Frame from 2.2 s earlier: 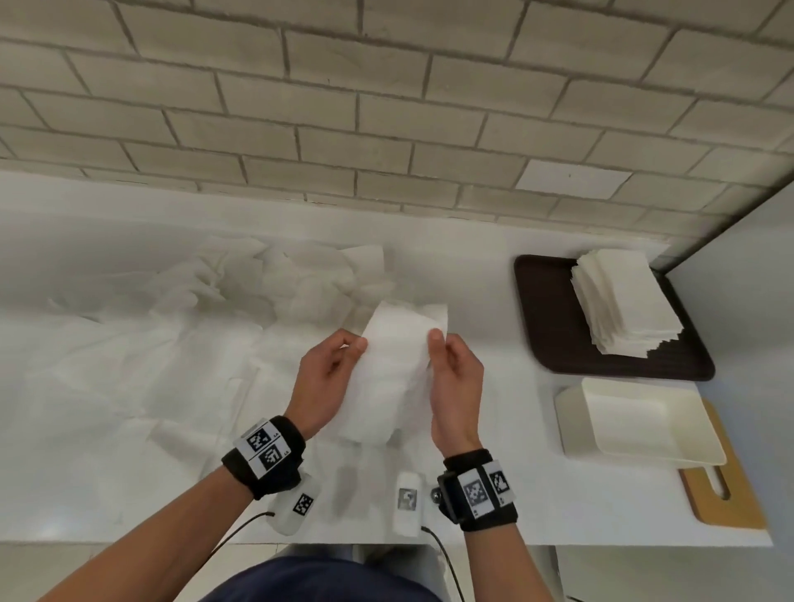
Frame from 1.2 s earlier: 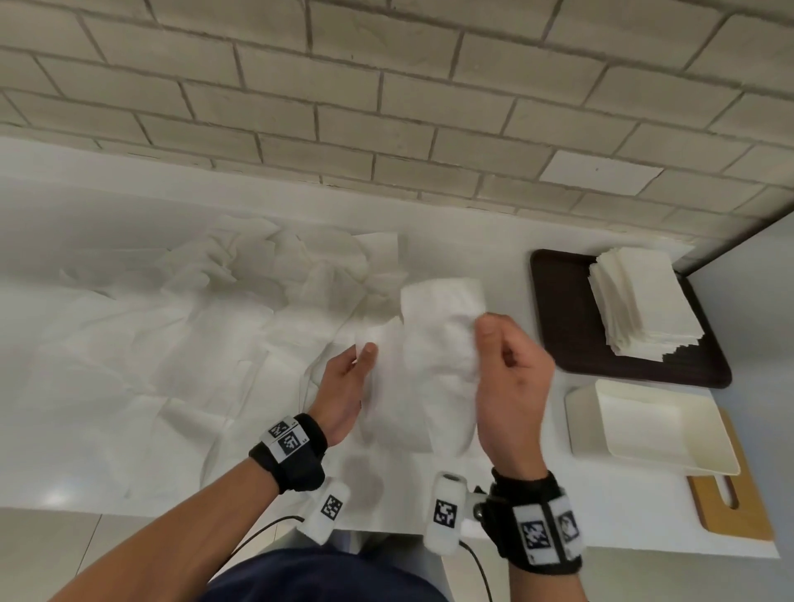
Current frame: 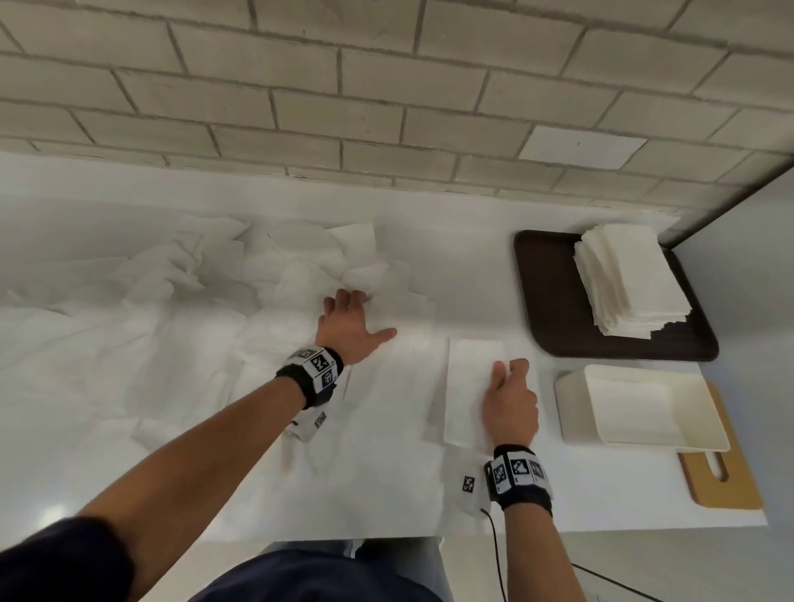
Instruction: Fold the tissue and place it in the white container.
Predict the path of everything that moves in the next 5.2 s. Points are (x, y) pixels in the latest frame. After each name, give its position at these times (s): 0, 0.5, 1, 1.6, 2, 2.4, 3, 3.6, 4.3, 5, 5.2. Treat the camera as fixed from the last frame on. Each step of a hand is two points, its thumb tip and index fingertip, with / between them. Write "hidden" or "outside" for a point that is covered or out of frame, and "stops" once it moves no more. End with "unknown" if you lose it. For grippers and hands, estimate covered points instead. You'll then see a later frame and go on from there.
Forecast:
white tissue: hidden (409, 323) (430, 356) (459, 383) (469, 372) (472, 380) (488, 379) hidden hidden hidden hidden
white tissue: hidden hidden hidden hidden hidden hidden (409, 365) (431, 375) (498, 401) hidden hidden
white tissue: hidden hidden hidden hidden hidden hidden hidden hidden (422, 360) (448, 375) (486, 370)
left hand: (395, 331)/(363, 303) (398, 308)/(395, 305) (376, 304)/(363, 328) (405, 343)/(399, 343) (407, 383)/(372, 366) (403, 388)/(378, 354) (415, 400)/(418, 376) (418, 347)/(385, 376) (413, 349)/(408, 343) (458, 356)/(450, 354) (465, 311)/(466, 290)
right hand: (505, 365)/(510, 372) (447, 341)/(461, 338) (475, 355)/(465, 368) (472, 367)/(468, 378) (496, 367)/(493, 368) (494, 374)/(505, 373) (439, 372)/(432, 361) (471, 362)/(476, 356) (541, 353)/(537, 358) (474, 369)/(484, 341) (499, 383)/(523, 362)

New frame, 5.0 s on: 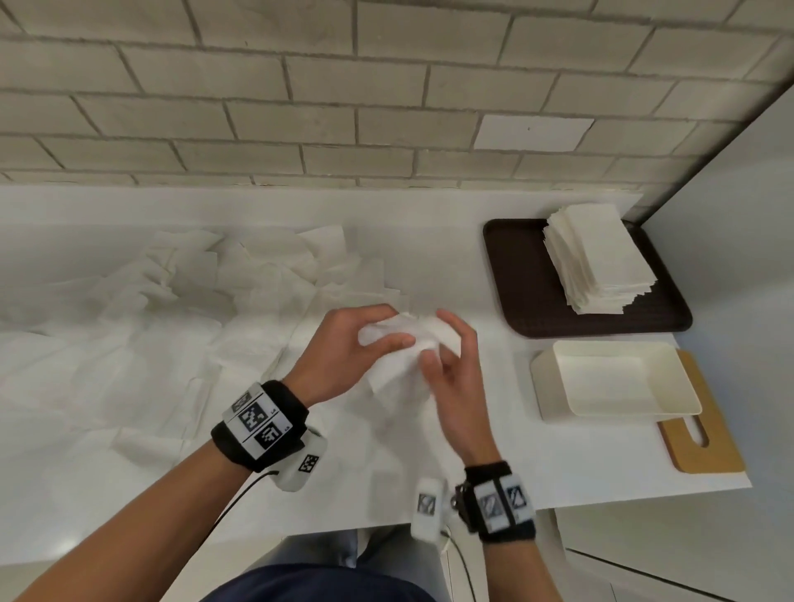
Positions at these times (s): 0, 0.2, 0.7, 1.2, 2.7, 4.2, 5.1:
white tissue: (403, 354) (443, 347) (454, 360) (445, 367) hidden hidden hidden
thin bundle of white tissues: hidden hidden hidden (362, 379) (457, 329) (612, 384) (612, 384)
left hand: (412, 335)/(406, 335) (418, 292)/(418, 272) (295, 464)/(331, 424) (359, 353)/(353, 353) (451, 330)/(436, 312) (306, 443)/(291, 422) (239, 406)/(225, 398)
right hand: (431, 347)/(442, 321) (460, 361)/(483, 339) (466, 370)/(486, 356) (364, 386)/(374, 390) (465, 339)/(477, 333) (436, 425)/(445, 424) (336, 406)/(349, 390)

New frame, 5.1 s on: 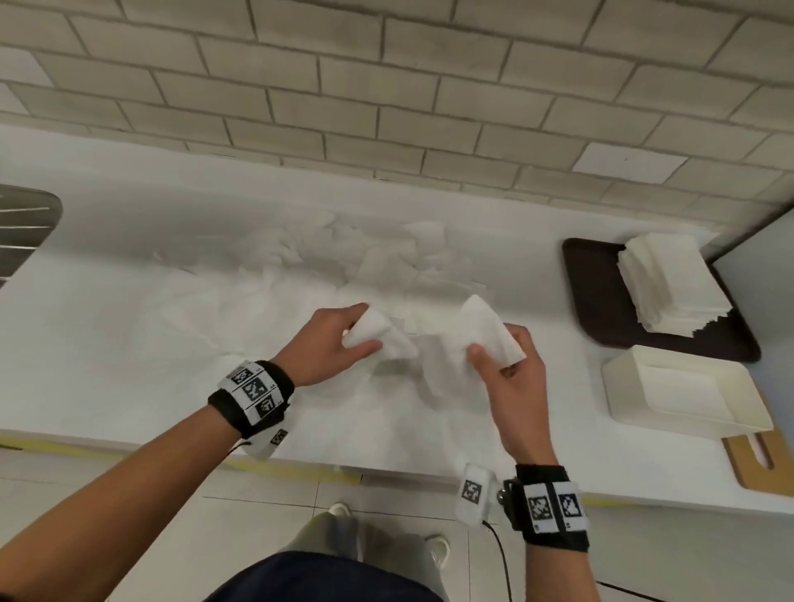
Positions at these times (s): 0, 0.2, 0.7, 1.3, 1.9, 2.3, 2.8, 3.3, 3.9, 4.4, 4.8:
bundle of folded white tissues: (469, 345) (468, 378) (378, 401) (375, 394) (449, 372) (410, 371) (411, 366) (425, 368) (454, 372) (450, 321) (472, 372)
left hand: (382, 341)/(369, 334) (383, 343)/(383, 342) (368, 385)/(369, 377) (378, 360)/(369, 339) (291, 331)/(270, 311) (337, 311)/(322, 299) (411, 365)/(398, 330) (381, 297)/(351, 269) (395, 278)/(384, 275) (402, 300)/(403, 314) (440, 371)/(439, 375)
right hand: (473, 347)/(483, 337) (474, 357)/(462, 341) (397, 356)/(402, 363) (404, 350)/(406, 358) (455, 368)/(470, 367) (424, 372)/(435, 356) (439, 356)/(424, 356) (436, 368)/(437, 363) (474, 337)/(491, 331) (473, 324)/(465, 329) (463, 394)/(497, 401)

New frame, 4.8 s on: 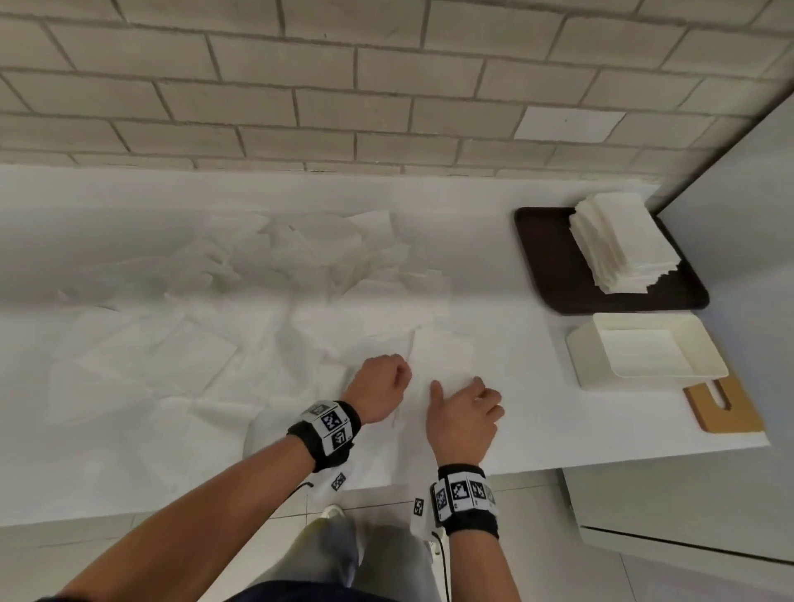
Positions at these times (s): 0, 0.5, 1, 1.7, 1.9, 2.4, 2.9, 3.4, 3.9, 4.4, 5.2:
bundle of folded white tissues: (439, 366) (435, 373) (433, 357) (409, 361) (426, 377) (442, 392) (439, 390) (452, 400) (449, 411) (622, 348) (650, 352)
left hand: (405, 373)/(405, 377) (367, 304)/(351, 285) (429, 368)/(419, 331) (419, 381)/(398, 310) (403, 363)/(399, 352) (405, 399)/(406, 387) (420, 399)/(435, 369) (437, 406)/(426, 383) (425, 425)/(422, 409) (603, 338)/(584, 319) (497, 301)/(481, 299)
right hand: (432, 392)/(468, 393) (436, 378)/(465, 367) (463, 358)/(464, 358) (420, 398)/(430, 384) (454, 404)/(468, 389) (465, 418)/(501, 393) (456, 416)/(465, 377) (476, 424)/(508, 399) (477, 438)/(498, 408) (689, 362)/(717, 345) (639, 343)/(638, 341)

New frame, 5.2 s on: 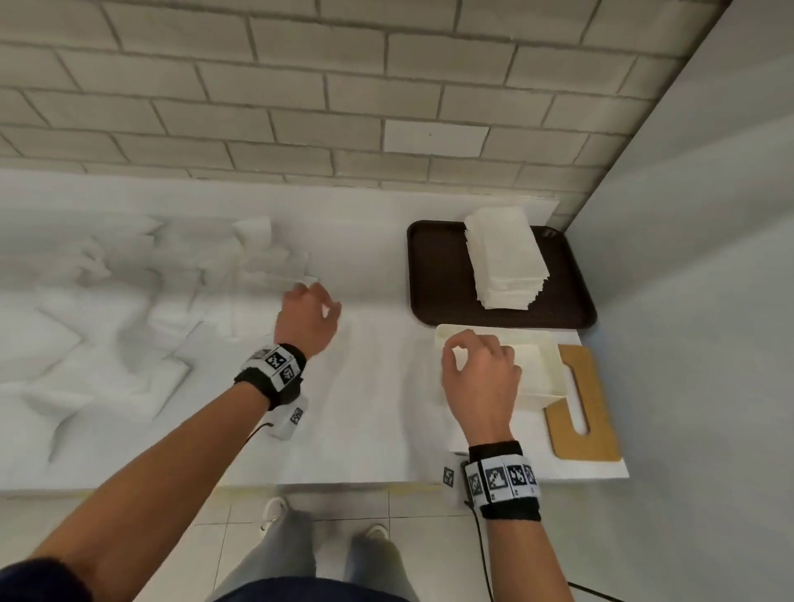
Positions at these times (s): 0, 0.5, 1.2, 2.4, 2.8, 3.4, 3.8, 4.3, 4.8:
bundle of folded white tissues: hidden (282, 294) (251, 308) (251, 363) (283, 422) (283, 437) (295, 433) (305, 422) (301, 421)
left hand: (335, 306)/(323, 303) (260, 304)/(244, 297) (241, 311)/(245, 326) (233, 383)/(235, 327) (246, 423)/(237, 404) (261, 448)/(249, 437) (266, 443)/(262, 428) (255, 416)/(256, 424) (233, 398)/(234, 422)
right hand: (452, 353)/(450, 350) (304, 307)/(317, 310) (243, 314)/(257, 327) (274, 367)/(279, 344) (318, 432)/(348, 404) (323, 454)/(337, 440) (333, 448)/(352, 427) (343, 432)/(359, 425) (372, 415)/(376, 450)

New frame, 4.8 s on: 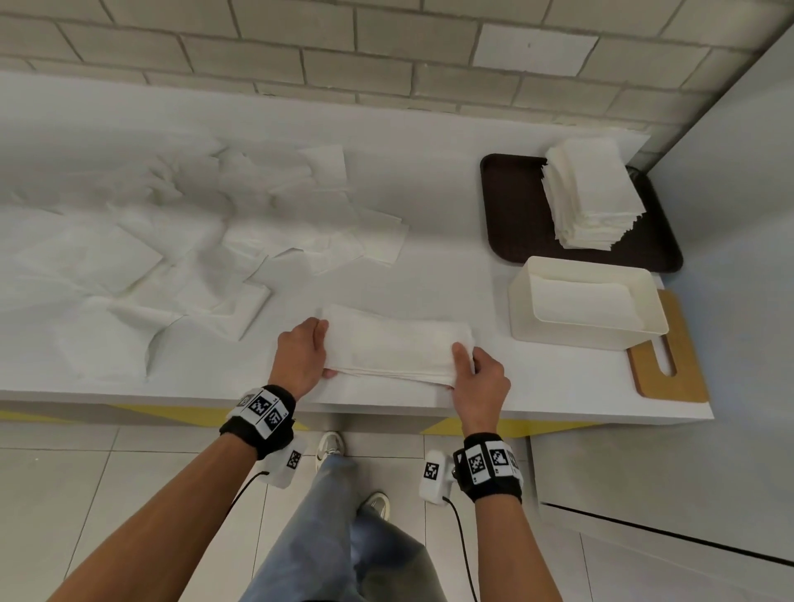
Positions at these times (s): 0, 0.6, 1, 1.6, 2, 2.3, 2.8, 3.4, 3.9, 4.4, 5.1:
bundle of folded white tissues: (395, 345) (409, 304) (427, 332) (429, 337) (427, 346) (425, 343) (431, 335) (439, 338) (605, 284) (585, 287) (585, 287)
loose white tissues: (357, 238) (357, 238) (357, 238) (357, 238) (357, 238) (357, 238) (357, 238) (357, 238) (357, 238) (357, 238) (352, 220)
left hand: (323, 320)/(325, 344) (402, 266)/(387, 289) (373, 295)/(370, 319) (435, 361)/(434, 289) (419, 323)/(422, 311) (411, 348)/(418, 308) (395, 339)/(390, 321) (397, 336)/(400, 322) (554, 284)/(544, 255) (433, 252)/(428, 233) (319, 228)/(322, 225)
right hand: (462, 344)/(471, 377) (451, 304)/(465, 266) (462, 319)/(468, 327) (443, 319)/(460, 325) (472, 336)/(476, 331) (432, 365)/(455, 327) (469, 357)/(489, 336) (471, 355)/(489, 335) (651, 298)/(663, 280) (569, 269)/(569, 262) (366, 213)/(381, 214)

